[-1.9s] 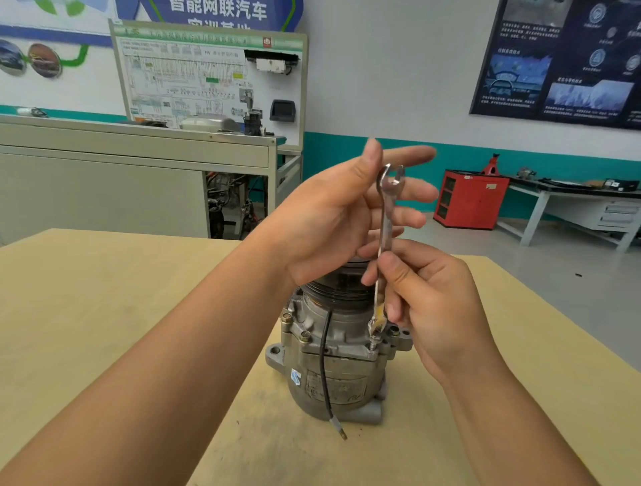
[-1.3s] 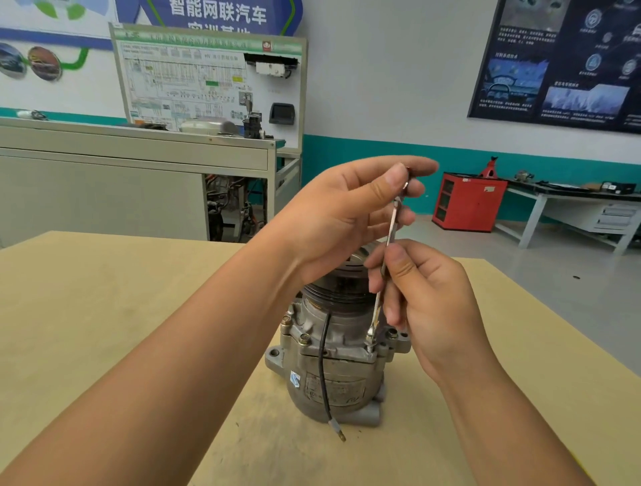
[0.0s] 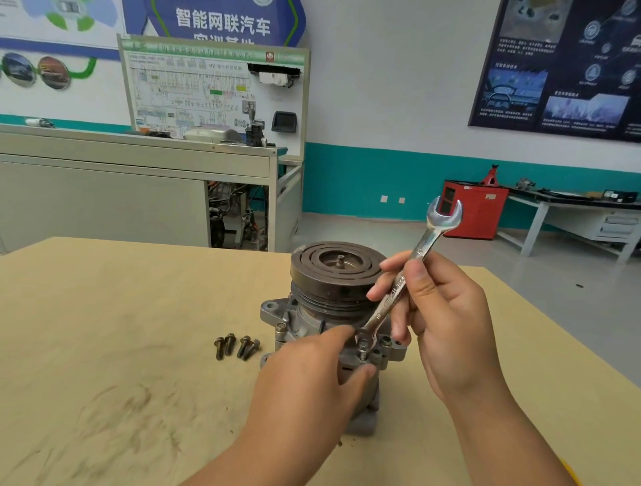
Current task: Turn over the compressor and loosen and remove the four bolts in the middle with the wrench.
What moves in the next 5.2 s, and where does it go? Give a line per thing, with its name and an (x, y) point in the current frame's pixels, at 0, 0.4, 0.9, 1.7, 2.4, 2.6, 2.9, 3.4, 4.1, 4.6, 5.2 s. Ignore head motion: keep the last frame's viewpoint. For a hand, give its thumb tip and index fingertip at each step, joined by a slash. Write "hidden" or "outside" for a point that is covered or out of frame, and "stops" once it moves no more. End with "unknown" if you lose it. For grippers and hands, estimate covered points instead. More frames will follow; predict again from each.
silver open-end wrench: (405, 277) (420, 279) (457, 266) (425, 282) (440, 279) (442, 281) (439, 280) (429, 276) (423, 274) (410, 268) (411, 269)
hex flange bolt: (363, 355) (357, 347) (350, 337) (218, 382) (230, 380) (229, 381) (229, 383) (229, 383) (229, 383) (229, 383) hidden
left hand: (383, 350)/(370, 312) (377, 340)/(366, 331) (360, 339)/(353, 345) (223, 363)/(218, 374) (240, 364)/(221, 358) (239, 365)/(220, 355) (245, 362)/(231, 353) (378, 242)/(380, 230) (420, 266)/(439, 255) (426, 241)/(443, 240) (434, 240)/(430, 250)
right hand: (407, 259)/(377, 267) (428, 257)/(396, 265) (467, 248)/(443, 250) (435, 261)/(416, 263) (442, 260)/(429, 273) (446, 260)/(431, 274) (444, 260)/(428, 273) (429, 254)/(419, 271) (419, 255)/(400, 261) (412, 250)/(392, 282) (398, 271)/(391, 284)

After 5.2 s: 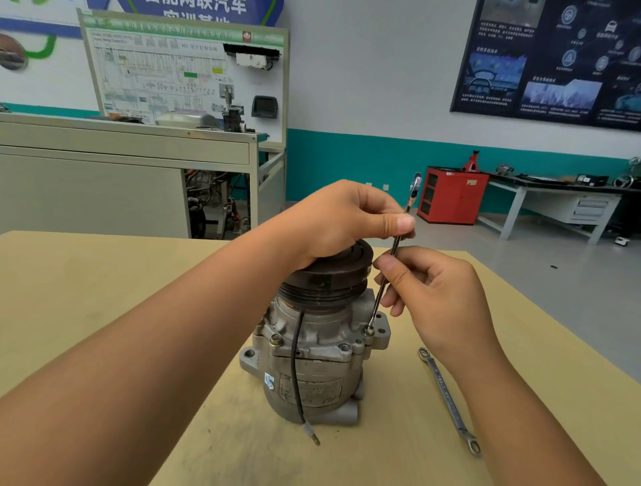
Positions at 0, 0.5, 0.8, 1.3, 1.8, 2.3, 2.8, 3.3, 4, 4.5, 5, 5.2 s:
silver open-end wrench: (393, 253) (379, 249) (379, 249) (375, 250) (395, 258) (388, 252) (378, 248) (373, 251) (376, 251) (380, 243) (392, 250) (396, 249)
left hand: (417, 223)/(412, 233) (399, 223)/(389, 230) (386, 223)/(401, 229) (392, 216)/(369, 239) (417, 233)/(406, 245) (402, 217)/(382, 235) (400, 224)/(385, 231) (385, 224)/(359, 234) (410, 232)/(379, 239) (418, 215)/(381, 230) (435, 220)/(389, 240) (441, 217)/(395, 243)
right hand: (379, 256)/(372, 270) (368, 279)/(368, 288) (368, 279)/(370, 295) (363, 284)/(363, 292) (372, 297)/(368, 307) (366, 299)/(361, 303) (370, 296)/(361, 302) (360, 306)/(362, 298) (368, 303)/(362, 304) (376, 298)/(371, 300) stops

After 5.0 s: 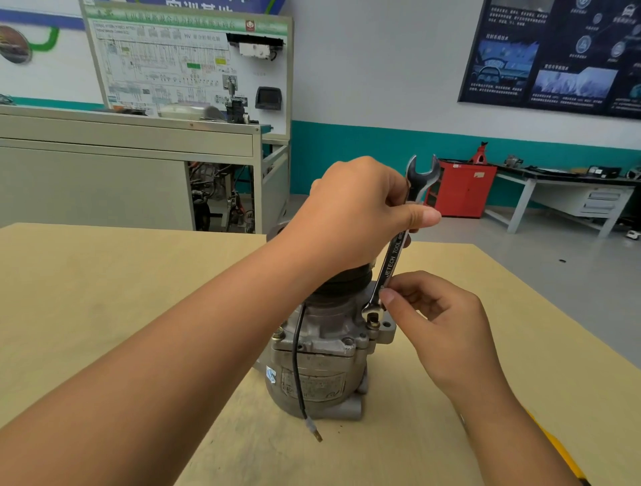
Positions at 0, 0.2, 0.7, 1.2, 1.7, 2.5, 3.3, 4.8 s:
silver open-end wrench: (398, 240) (402, 240) (403, 242) (406, 247) (391, 240) (376, 241) (393, 238) (394, 242)
left hand: (444, 208)/(395, 230) (451, 206)/(402, 233) (449, 205)/(405, 232) (447, 204)/(407, 233) (422, 202)/(399, 223) (392, 210)/(365, 226) (414, 216)/(384, 230) (425, 238)/(413, 246)
right hand: (378, 293)/(376, 296) (379, 293)/(378, 295) (379, 292)/(377, 293) (371, 289)/(380, 288) (367, 279)/(363, 281) (363, 294)/(366, 287) (363, 297)/(372, 284) (368, 300)/(377, 294)

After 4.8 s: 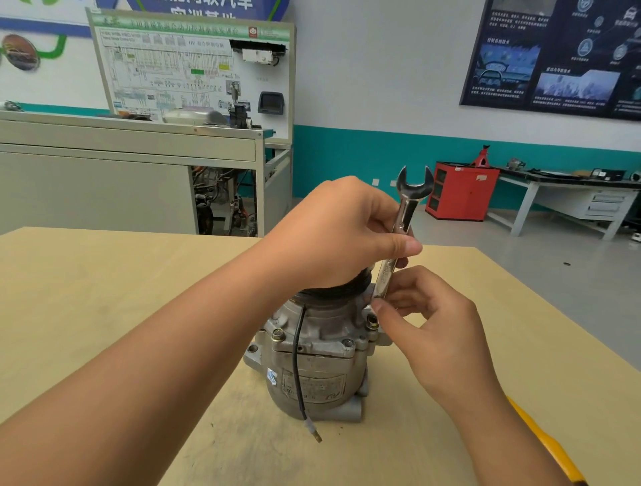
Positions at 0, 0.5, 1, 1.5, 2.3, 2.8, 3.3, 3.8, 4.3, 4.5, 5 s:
silver open-end wrench: (394, 246) (395, 243) (377, 244) (393, 246) (389, 240) (382, 238) (379, 239) (378, 240) (418, 246) (402, 243) (395, 240)
left hand: (423, 242)/(412, 249) (418, 214)/(426, 224) (410, 225)/(380, 239) (426, 249)/(409, 255) (407, 221)/(424, 205) (399, 228)/(410, 232) (396, 232)/(384, 243) (406, 222)/(372, 234) (409, 243)/(416, 236) (416, 240)/(423, 214) (402, 243)/(419, 243)
right hand: (369, 303)/(376, 297) (364, 299)/(371, 293) (370, 299)/(362, 289) (370, 298)/(364, 293) (368, 297)/(370, 286) (365, 296)/(365, 283) (371, 297)/(372, 288) (351, 309)/(368, 292) (376, 289)/(376, 297) (371, 292)/(363, 295) (372, 292)/(358, 303)

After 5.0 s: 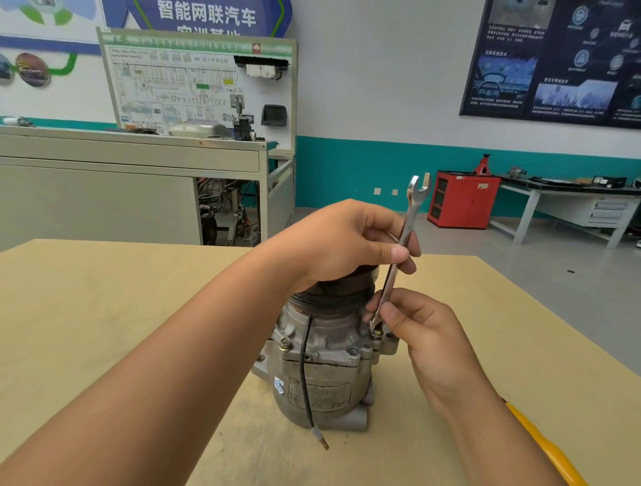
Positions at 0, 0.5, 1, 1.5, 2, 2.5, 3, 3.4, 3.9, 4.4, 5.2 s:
silver open-end wrench: (398, 253) (402, 253) (384, 251) (382, 251) (389, 252) (396, 250) (383, 249) (380, 250) (381, 251) (392, 252) (393, 249)
left hand: (404, 255)/(420, 255) (422, 256)/(419, 251) (414, 250)/(383, 247) (402, 248)/(402, 252) (421, 258)/(403, 259) (403, 246)/(417, 250) (407, 248)/(388, 250) (392, 248)/(407, 242) (408, 253)/(403, 257) (424, 257)/(410, 264) (410, 249)/(405, 256)
right hand: (376, 302)/(362, 313) (379, 302)/(364, 309) (378, 298)/(368, 291) (380, 299)/(374, 296) (376, 300)/(374, 296) (378, 297)/(379, 295) (381, 301)/(371, 294) (378, 295)/(376, 302) (379, 293)/(375, 292) (375, 298)/(377, 296) (373, 293)/(370, 292)

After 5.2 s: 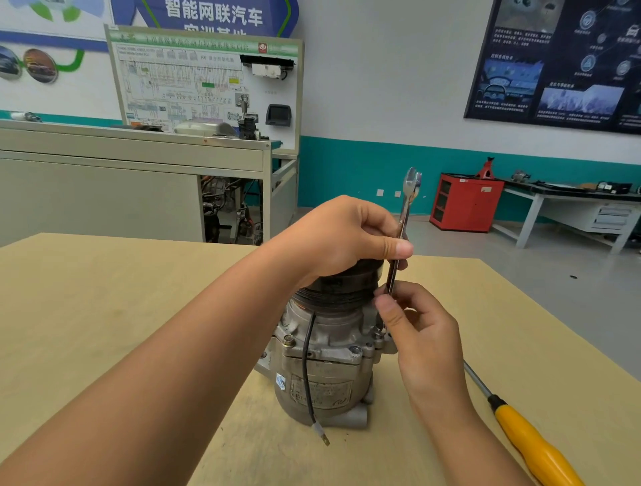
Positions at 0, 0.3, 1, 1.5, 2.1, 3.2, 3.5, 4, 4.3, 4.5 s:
silver open-end wrench: (397, 248) (388, 248) (385, 248) (386, 250) (401, 250) (389, 245) stops
left hand: (414, 249)/(409, 256) (408, 248)/(387, 252) (398, 254)/(404, 252) (408, 260)/(406, 256) (404, 260)/(419, 259) (402, 246)/(406, 249) (405, 244)/(400, 254) (403, 240)/(401, 253) (402, 242)/(404, 255) (401, 245)/(406, 258)

